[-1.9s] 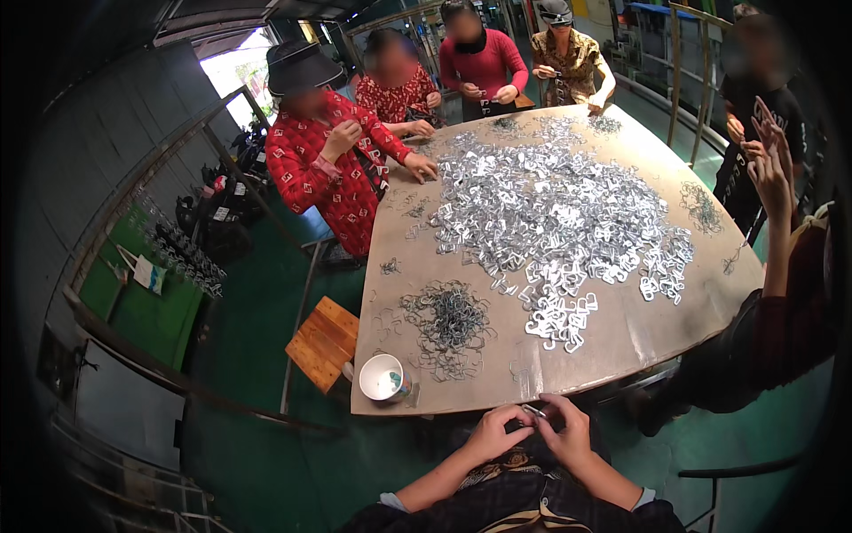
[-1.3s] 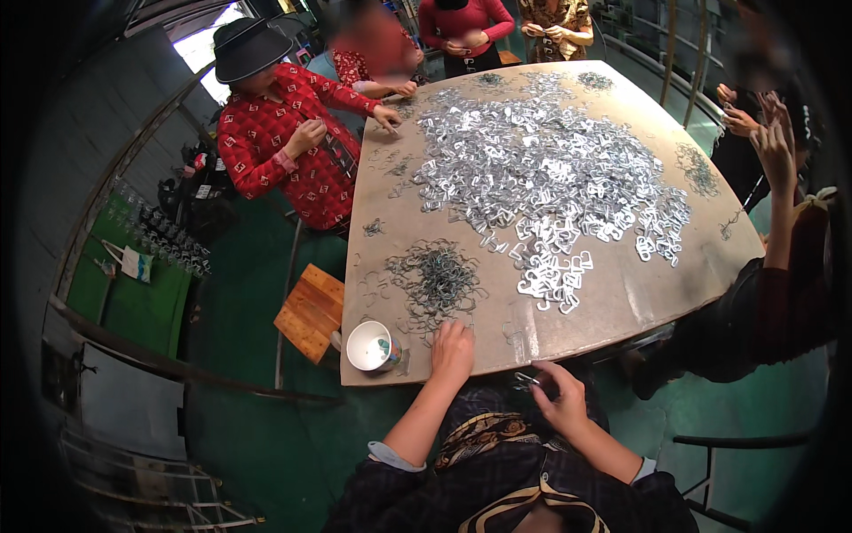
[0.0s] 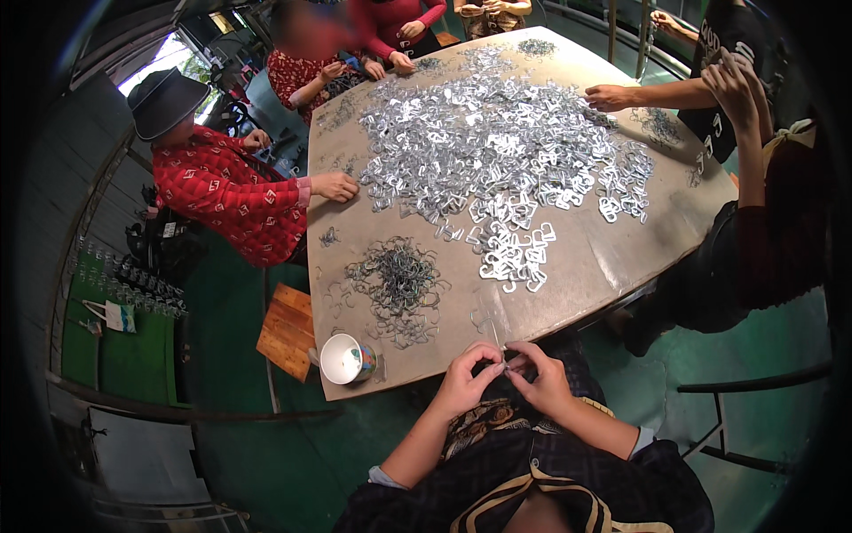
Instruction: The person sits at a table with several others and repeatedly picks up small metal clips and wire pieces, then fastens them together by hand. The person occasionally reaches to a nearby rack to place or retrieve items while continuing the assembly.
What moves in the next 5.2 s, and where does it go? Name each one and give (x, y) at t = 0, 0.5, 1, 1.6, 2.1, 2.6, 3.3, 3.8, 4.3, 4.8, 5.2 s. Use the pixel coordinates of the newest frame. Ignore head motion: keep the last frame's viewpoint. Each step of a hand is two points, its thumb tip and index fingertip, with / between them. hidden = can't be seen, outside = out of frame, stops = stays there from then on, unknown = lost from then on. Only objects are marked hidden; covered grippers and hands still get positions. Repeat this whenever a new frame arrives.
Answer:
flat silver metal clip: hidden (533, 282) (531, 290) (531, 288) (505, 342) (501, 351) hidden hidden hidden hidden hidden
thin wire hook: hidden hidden hidden hidden hidden hidden hidden (418, 321) (484, 350) hidden hidden
left hand: (500, 367)/(498, 364) (502, 368)/(501, 366) (505, 370)/(506, 366) (507, 370)/(508, 366) (508, 368)/(508, 363) (506, 370)/(505, 364) (430, 330)/(429, 331) (422, 327)/(415, 325) (489, 368)/(482, 365) (495, 367)/(489, 364) (494, 366)/(491, 365)
right hand: (510, 373)/(509, 345) (546, 292)/(532, 273) (535, 299)/(536, 286) (536, 298)/(533, 283) (518, 351)/(509, 336) (514, 359)/(507, 345) (513, 363)/(506, 346) (509, 368)/(502, 347) (506, 364)/(502, 336) (503, 370)/(499, 342) (533, 288)/(535, 267)

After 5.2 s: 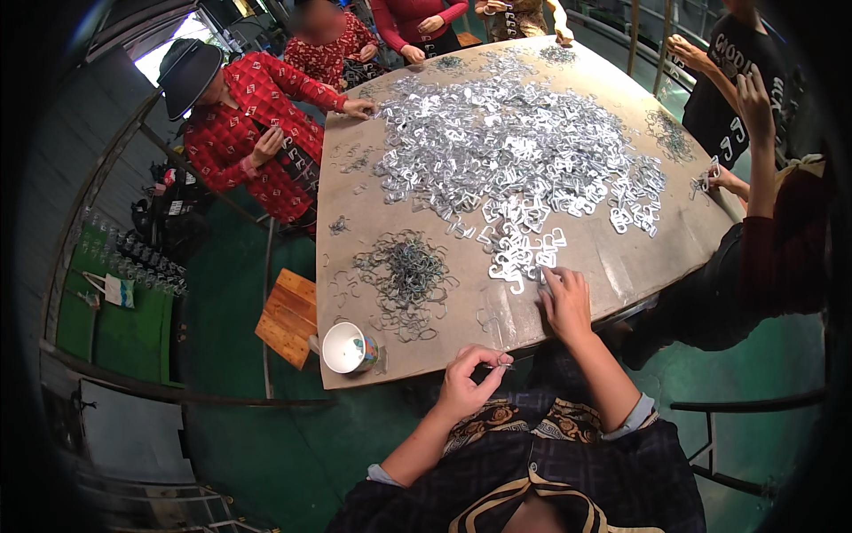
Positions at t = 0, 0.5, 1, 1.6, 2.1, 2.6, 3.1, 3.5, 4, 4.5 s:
chain of metal clips and wire hooks: (507, 365) (508, 370) (509, 370) (511, 373) (518, 380) (517, 382) (516, 366) (508, 360) stops
flat silver metal clip: (543, 277) (545, 276) (554, 276) (536, 281) (536, 282) (548, 286) (511, 336) (502, 351) hidden hidden
left hand: (498, 366)/(495, 365) (501, 370)/(497, 366) (504, 373)/(501, 368) (505, 374)/(502, 370) (511, 380)/(508, 376) (516, 382)/(512, 378) (510, 367)/(506, 363) (510, 370)/(504, 365) (459, 348)/(457, 344) (431, 344)/(431, 344)
right hand: (542, 292)/(545, 271) (539, 274)/(546, 272) (556, 282)/(558, 278) (546, 288)/(548, 285) (547, 285)/(550, 282) (547, 282)/(550, 282) (523, 337)/(523, 337) (516, 355)/(519, 351) (521, 357)/(525, 350) (516, 365)/(519, 355)

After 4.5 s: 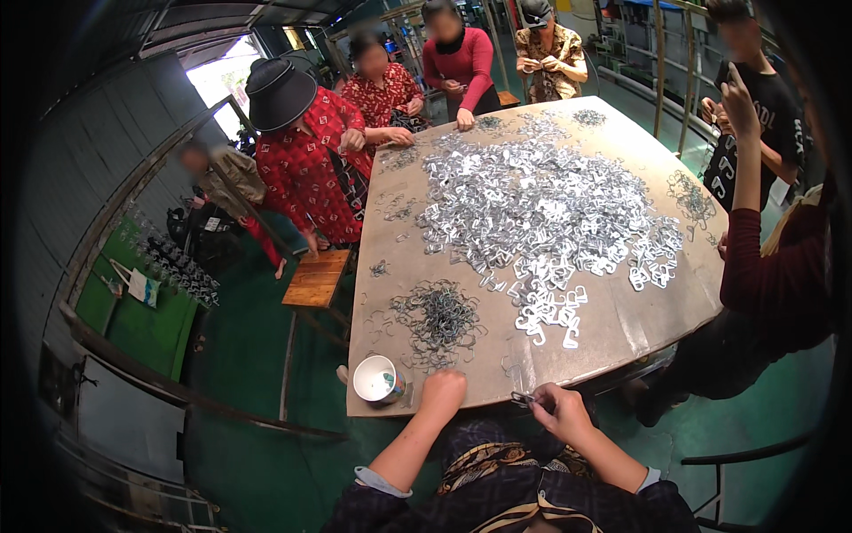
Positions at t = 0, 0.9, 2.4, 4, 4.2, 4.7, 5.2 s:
thin wire hook: hidden hidden hidden hidden hidden (463, 363) (521, 400)
left hand: (454, 384)/(454, 385) (523, 404)/(519, 400) (523, 412)/(523, 409) (452, 376)/(451, 374) (456, 376)/(455, 376) (463, 376)/(456, 371) (518, 408)/(514, 405)
right hand: (532, 407)/(536, 397) (529, 411)/(532, 403) (581, 333)/(585, 336) (539, 403)/(540, 400) (539, 405)/(541, 401) (535, 411)/(536, 405) (532, 412)/(533, 404)

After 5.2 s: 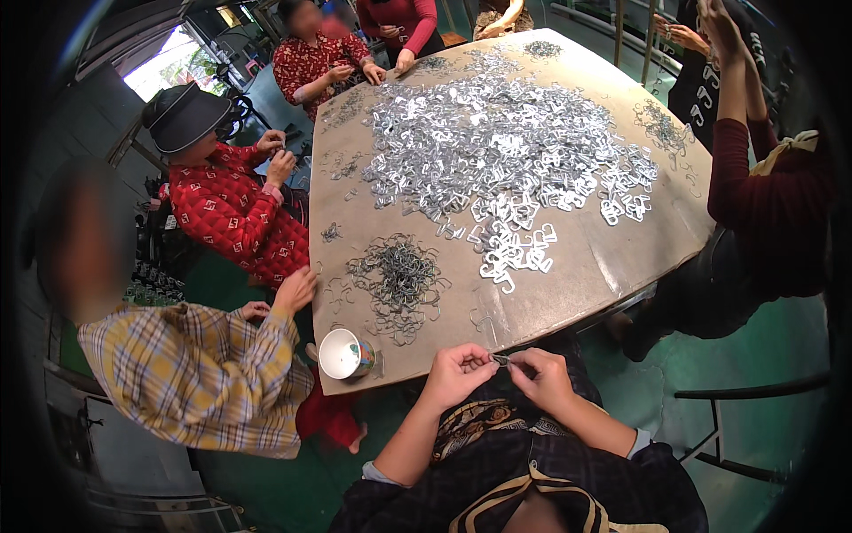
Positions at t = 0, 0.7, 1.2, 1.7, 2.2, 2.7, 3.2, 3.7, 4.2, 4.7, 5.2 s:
flat silver metal clip: (541, 263) (541, 263) (546, 256) (504, 332) (497, 345) hidden hidden hidden hidden hidden hidden
thin wire hook: hidden hidden hidden hidden hidden hidden (439, 297) (474, 329) (504, 347) hidden hidden
left hand: (495, 366)/(490, 364) (498, 364)/(494, 363) (503, 366)/(497, 364) (502, 360)/(497, 357) (503, 365)/(498, 360) (428, 308)/(428, 305) (436, 309)/(435, 309) (471, 341)/(469, 340) (501, 362)/(500, 360) (498, 362)/(500, 358) (506, 366)/(505, 363)
right hand: (510, 369)/(511, 360) (542, 309)/(546, 295) (547, 268)/(549, 256) (515, 335)/(506, 321) (510, 351)/(502, 337) (518, 355)/(509, 342) (519, 357)/(510, 345) (517, 361)/(510, 339) (511, 367)/(508, 339) (539, 317)/(537, 296) (541, 263)/(533, 255)

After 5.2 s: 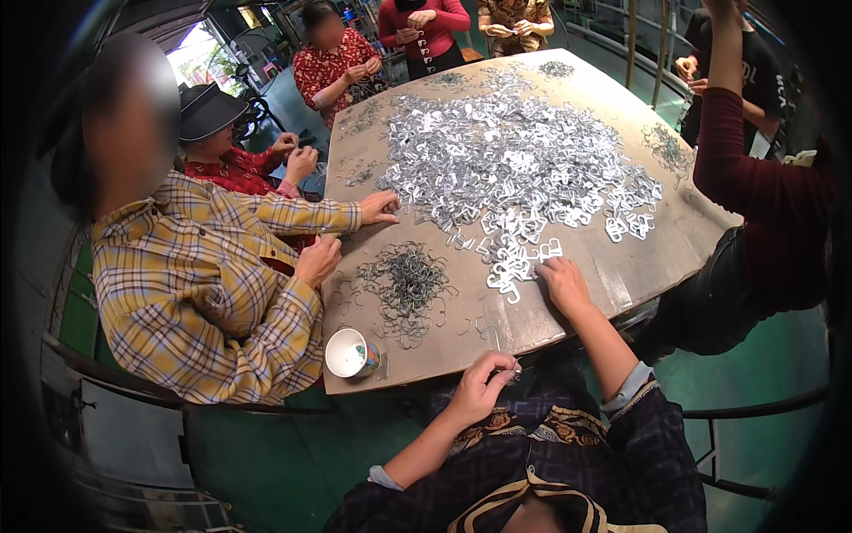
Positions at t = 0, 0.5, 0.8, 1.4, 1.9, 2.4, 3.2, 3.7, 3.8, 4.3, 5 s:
chain of metal clips and wire hooks: (514, 373) (517, 371) (518, 365) (514, 355) (513, 361) (511, 364) (509, 363) (512, 370) stops
flat silver metal clip: (539, 269) (527, 329) (518, 343) (515, 344) hidden hidden hidden hidden hidden hidden hidden
left hand: (509, 373)/(508, 370) (511, 370)/(511, 366) (513, 369)/(512, 364) (475, 342)/(475, 338) (469, 330)/(469, 330) (507, 370)/(505, 362) (505, 368)/(503, 365) (508, 376)/(507, 373) stops
right hand: (546, 277)/(539, 270) (530, 328)/(526, 325) (523, 349)/(517, 335) (521, 359)/(513, 336) (519, 366)/(518, 334) (513, 369)/(515, 332) (529, 325)/(524, 297) (500, 288)/(497, 265) (507, 301)/(502, 277) (559, 297)/(559, 279) (548, 288)/(547, 292)

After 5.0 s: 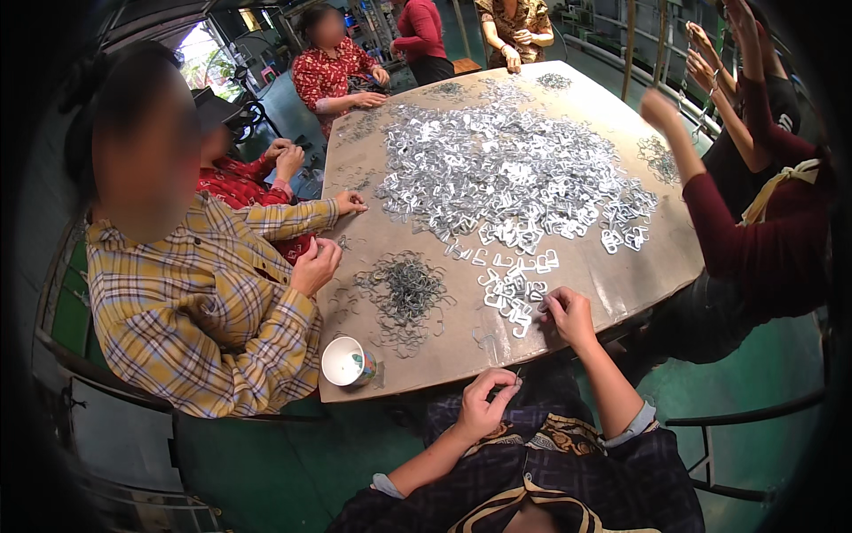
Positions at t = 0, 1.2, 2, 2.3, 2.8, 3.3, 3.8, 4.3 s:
flat silver metal clip: (543, 310) (508, 365) hidden hidden hidden hidden hidden hidden
flat silver metal clip: hidden (538, 292) (538, 292) (538, 292) (538, 292) (536, 297) (547, 296) (517, 374)
thin wire hook: hidden hidden (437, 348) (494, 377) hidden hidden hidden hidden
left hand: (512, 386)/(512, 384) (487, 375)/(487, 368) (438, 358)/(430, 356) (499, 390)/(489, 386) (506, 390)/(499, 385) (511, 399)/(502, 397) (516, 398)/(510, 396) (519, 390)/(513, 389)
right hand: (545, 300)/(544, 303) (517, 373)/(513, 354) (521, 382)/(520, 359) (515, 385)/(514, 360) (511, 393)/(508, 366) (540, 309)/(544, 293) (554, 302)/(553, 302) (529, 378)/(528, 374)

